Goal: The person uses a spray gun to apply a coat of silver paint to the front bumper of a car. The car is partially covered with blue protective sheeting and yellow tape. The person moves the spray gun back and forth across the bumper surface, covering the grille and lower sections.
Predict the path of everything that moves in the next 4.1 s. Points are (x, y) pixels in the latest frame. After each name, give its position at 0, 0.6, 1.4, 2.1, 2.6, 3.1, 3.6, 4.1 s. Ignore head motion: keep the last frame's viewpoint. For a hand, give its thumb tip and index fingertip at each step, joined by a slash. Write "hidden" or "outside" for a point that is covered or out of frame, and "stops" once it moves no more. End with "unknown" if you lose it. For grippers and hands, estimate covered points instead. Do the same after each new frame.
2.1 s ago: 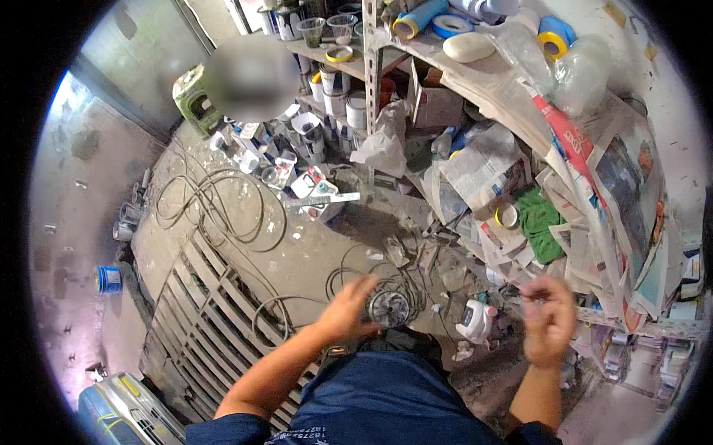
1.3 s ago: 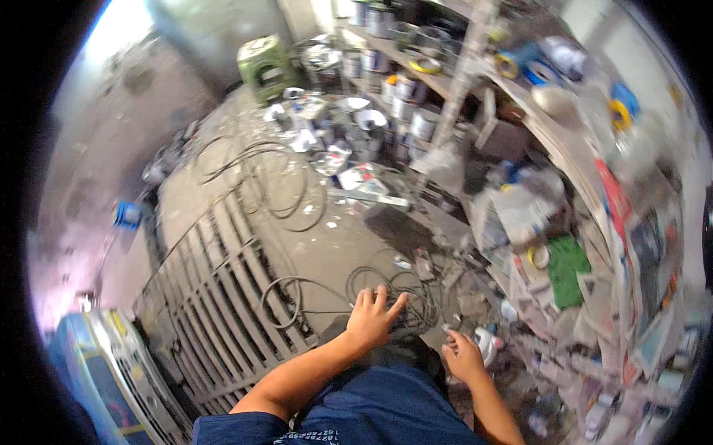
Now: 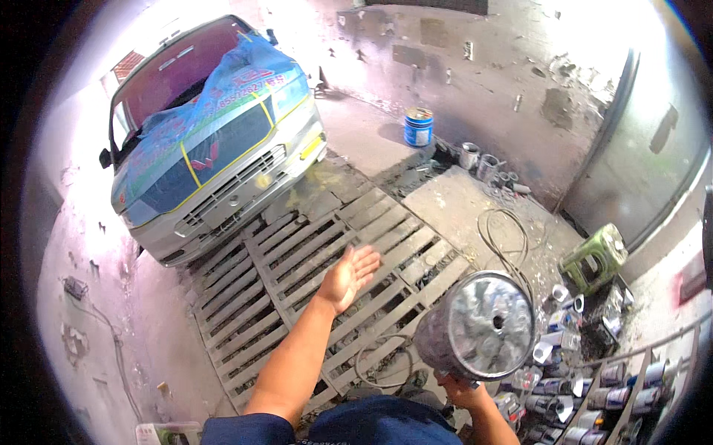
paint spray gun with metal cup: (468, 337) (444, 280) (405, 190) (402, 174) (403, 164) (377, 148) (349, 147) (322, 139)
long gray air hose: (505, 245) (511, 249) (465, 215) (469, 203) (471, 185) (454, 165) (426, 154) (411, 130)
left hand: (349, 245)/(370, 250) (323, 254)/(344, 260) (314, 265)/(316, 266) (296, 247)/(296, 254) (311, 209)/(307, 217) (309, 185)/(306, 192) (292, 175)/(292, 181) (293, 147)/(297, 154)
right hand: (440, 375)/(440, 372) (437, 331)/(436, 327) (397, 219)/(401, 221) (398, 199)/(400, 202) (403, 181)/(405, 187) (381, 159)/(386, 167) (349, 160)/(350, 161) (329, 145)/(325, 141)

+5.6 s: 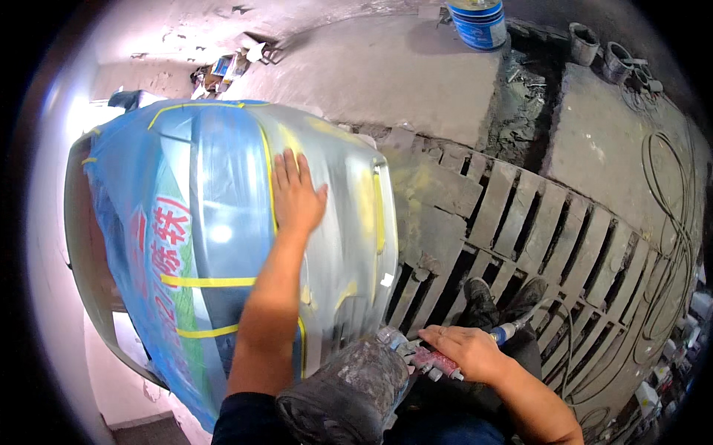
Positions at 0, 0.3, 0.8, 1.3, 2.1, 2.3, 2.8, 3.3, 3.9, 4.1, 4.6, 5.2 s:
paint spray gun with metal cup: (371, 373) (382, 355) (376, 283) (355, 211) (394, 168) (399, 166) (402, 167) (414, 163) (430, 177) (431, 176) (437, 183) (449, 213)
long gray air hose: (668, 245) (689, 230) (679, 162) (634, 79) (623, 83) (616, 87) (521, 133) (525, 139) (531, 165) (531, 165) (538, 163) (550, 172)
left hand: (322, 190)/(299, 158) (335, 283)/(313, 257) (320, 145)/(291, 124) (325, 145)/(301, 123) (308, 125)/(282, 111) (365, 157)/(348, 139) (344, 138)/(321, 126) (358, 146)/(340, 136) (368, 155)/(354, 154) (379, 180)/(367, 178) (337, 136)/(316, 121) (333, 149)/(313, 126)
right hand: (437, 357)/(425, 332) (455, 347)/(443, 317) (458, 285)/(438, 245) (437, 205)/(415, 172) (461, 164)/(439, 143) (462, 166)/(441, 143) (459, 169)/(441, 148) (466, 169)/(451, 150) (475, 188)/(465, 172) (477, 187)/(466, 173) (482, 191)/(470, 173) (493, 214)/(481, 193)

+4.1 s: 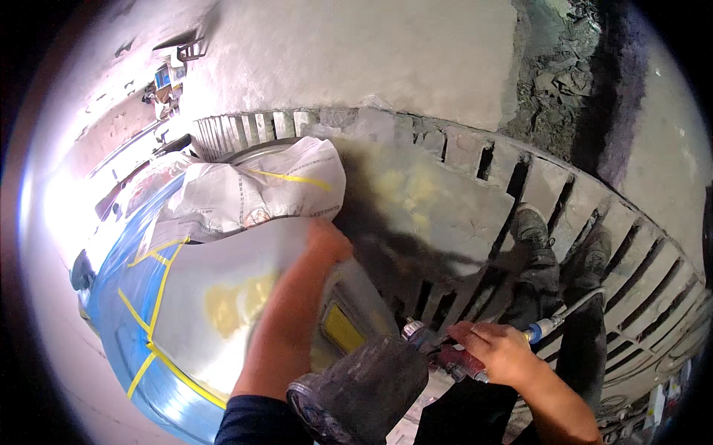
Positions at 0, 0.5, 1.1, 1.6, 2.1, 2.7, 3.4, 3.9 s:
paint spray gun with metal cup: (384, 376) (381, 426) outside outside outside outside (415, 416) (412, 416)
long gray air hose: (587, 297) (593, 334) (590, 386) (563, 397) (585, 364) (586, 359) (586, 363) (581, 359)
left hand: (348, 248)/(333, 239) (247, 291)/(215, 269) (254, 327)/(214, 307) (347, 365)/(343, 347) (356, 381)/(355, 370) (319, 278)/(302, 251) (398, 336)/(395, 321) (399, 329)/(387, 316)
right hand: (471, 355)/(455, 329) (461, 401)/(447, 378) outside/(443, 434) (437, 443)/(427, 431) (439, 436)/(428, 426) (452, 428)/(449, 410) (470, 403)/(467, 385) (463, 401)/(460, 385)

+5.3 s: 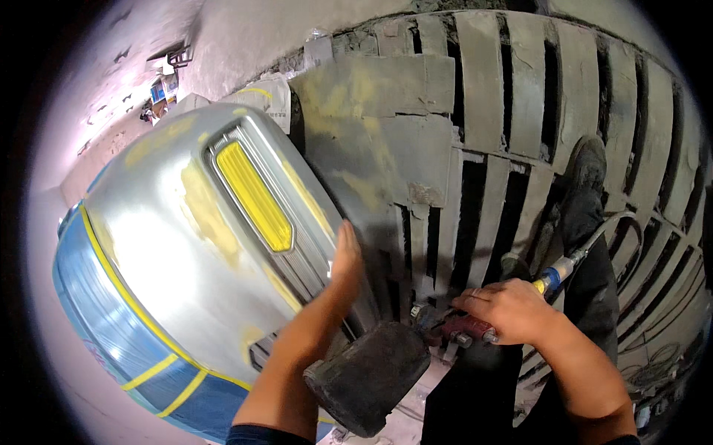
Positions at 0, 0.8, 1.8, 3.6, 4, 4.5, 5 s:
paint spray gun with metal cup: (392, 362) (401, 402) (413, 409) (423, 406) (420, 424) (414, 433) (410, 436)
long gray air hose: (626, 215) (605, 317) (586, 332) (601, 314) (605, 319) (593, 333) (585, 337)
left hand: (358, 264)/(353, 237) (365, 292)/(358, 273) (373, 293)/(341, 290) (373, 315)/(370, 295) (385, 368)/(384, 351) (365, 393)/(365, 373) (362, 389)/(362, 370)
right hand: (480, 326)/(462, 302) (460, 382)/(451, 369) (462, 391)/(454, 380) (464, 390)/(459, 379) (460, 403)/(455, 393) (451, 412)/(444, 403) (447, 415)/(440, 406)

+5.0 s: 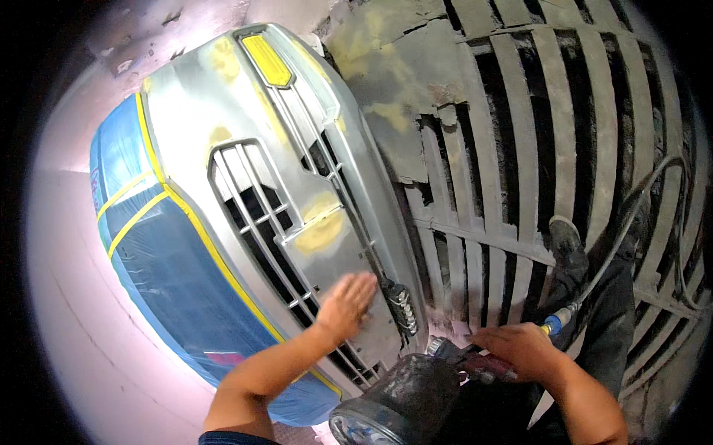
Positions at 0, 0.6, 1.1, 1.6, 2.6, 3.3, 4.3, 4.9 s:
paint spray gun with metal cup: (417, 390) (407, 390) (396, 386) (401, 378) (405, 367) (397, 378) (420, 417) (443, 444)
long gray air hose: (673, 160) (673, 159) (672, 151) (672, 145) (682, 139) (681, 138) (696, 218) (573, 390)
left hand: (368, 312)/(370, 279) (326, 260)/(285, 242) (331, 211)/(278, 201) (312, 174)/(266, 156) (335, 191)/(323, 172) (234, 201)/(207, 185) (345, 349)/(318, 336) (310, 277)/(280, 252)
right hand: (486, 359)/(477, 340) (476, 360)/(461, 338) (466, 355)/(451, 332) (476, 351)/(456, 326) (485, 346)/(463, 313) (479, 364)/(449, 325) (480, 424)/(442, 383) (452, 438)/(444, 400)

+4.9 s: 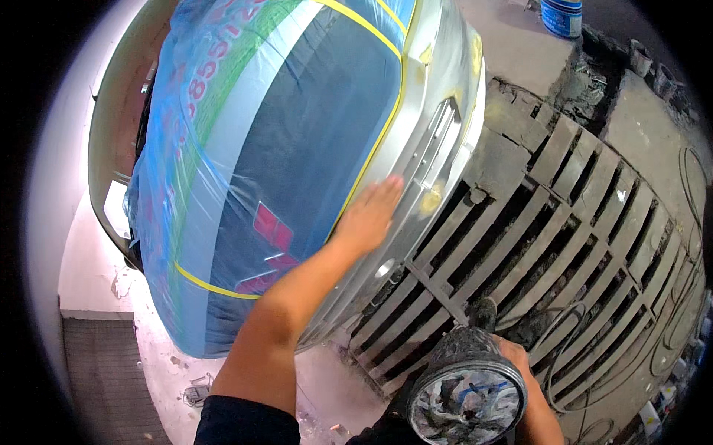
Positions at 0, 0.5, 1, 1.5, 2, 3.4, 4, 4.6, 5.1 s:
paint spray gun with metal cup: (468, 380) (448, 398) (620, 336) (689, 275) (697, 236) (660, 135) (648, 142) (671, 168) (657, 239)
long gray air hose: (577, 308) (699, 286) hidden hidden hidden hidden hidden hidden hidden
left hand: (390, 222)/(397, 188) (301, 363)/(298, 349) (442, 355)/(438, 352) (481, 360)/(472, 359) (524, 310)/(515, 308) unknown
right hand: (481, 371)/(482, 343) (475, 394)/(479, 364) (591, 372)/(606, 355) (660, 324)/(660, 325) (673, 290)/(670, 292) (682, 200)/(674, 177) (666, 216)/(662, 194) (677, 230)/(675, 228) (661, 289)/(654, 287)

